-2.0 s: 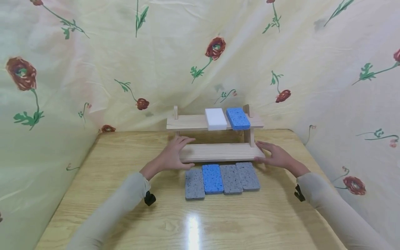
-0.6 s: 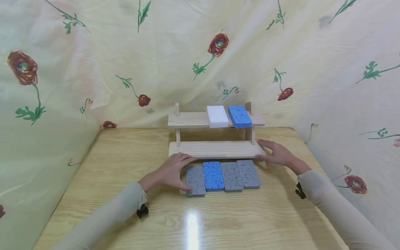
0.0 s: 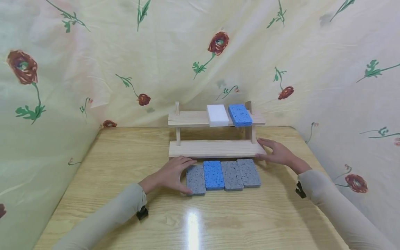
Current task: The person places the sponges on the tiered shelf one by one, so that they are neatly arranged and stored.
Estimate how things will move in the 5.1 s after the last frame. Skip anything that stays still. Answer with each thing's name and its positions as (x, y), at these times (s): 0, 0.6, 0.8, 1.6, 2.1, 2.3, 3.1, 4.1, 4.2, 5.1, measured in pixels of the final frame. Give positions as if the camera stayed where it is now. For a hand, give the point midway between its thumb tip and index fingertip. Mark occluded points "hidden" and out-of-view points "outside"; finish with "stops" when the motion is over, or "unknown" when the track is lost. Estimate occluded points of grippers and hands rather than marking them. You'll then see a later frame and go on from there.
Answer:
gray speckled sponge: (196, 179) (196, 179) (196, 179) (196, 179) (196, 179) (196, 179) (195, 180) (194, 176) (194, 173) (190, 154)

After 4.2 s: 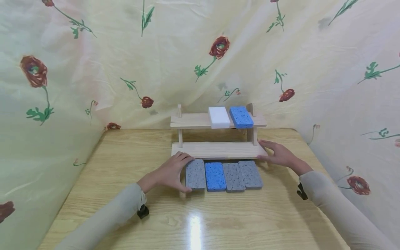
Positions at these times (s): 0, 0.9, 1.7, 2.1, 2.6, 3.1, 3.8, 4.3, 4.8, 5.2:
gray speckled sponge: (196, 174) (192, 155) (192, 141) (192, 134) (192, 127) (191, 123) (193, 119) stops
left hand: (200, 174) (196, 156) (196, 141) (196, 135) (196, 127) (195, 123) (196, 119) stops

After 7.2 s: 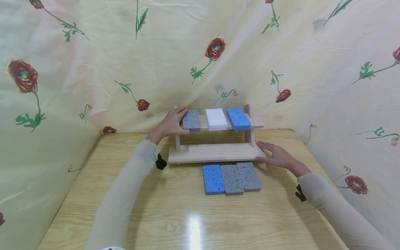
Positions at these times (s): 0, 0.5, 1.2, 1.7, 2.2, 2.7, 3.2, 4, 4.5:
left hand: (195, 120) (196, 120) (197, 125) (201, 137) (209, 152) (215, 165) (216, 173) (213, 178) (213, 180)

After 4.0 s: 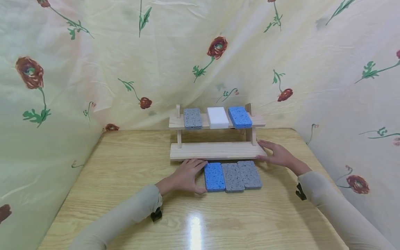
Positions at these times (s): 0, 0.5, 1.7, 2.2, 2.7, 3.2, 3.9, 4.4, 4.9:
blue speckled sponge: (214, 177) (214, 177) (214, 177) (214, 178) (214, 179) (213, 180) (211, 180) (210, 175) (211, 167)

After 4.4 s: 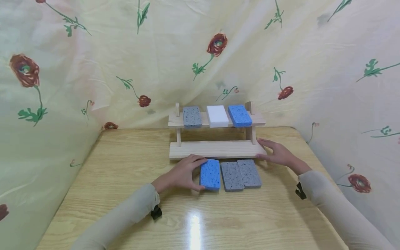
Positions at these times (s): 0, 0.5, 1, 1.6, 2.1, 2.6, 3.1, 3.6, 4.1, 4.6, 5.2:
blue speckled sponge: (210, 174) (211, 166) (212, 158) (216, 153) (222, 151) (226, 150) (229, 150) (233, 149) (235, 147) (238, 147) (240, 146)
left hand: (213, 174) (213, 167) (214, 159) (218, 154) (223, 152) (228, 151) (231, 150) (235, 149) (238, 148) (240, 147) unknown

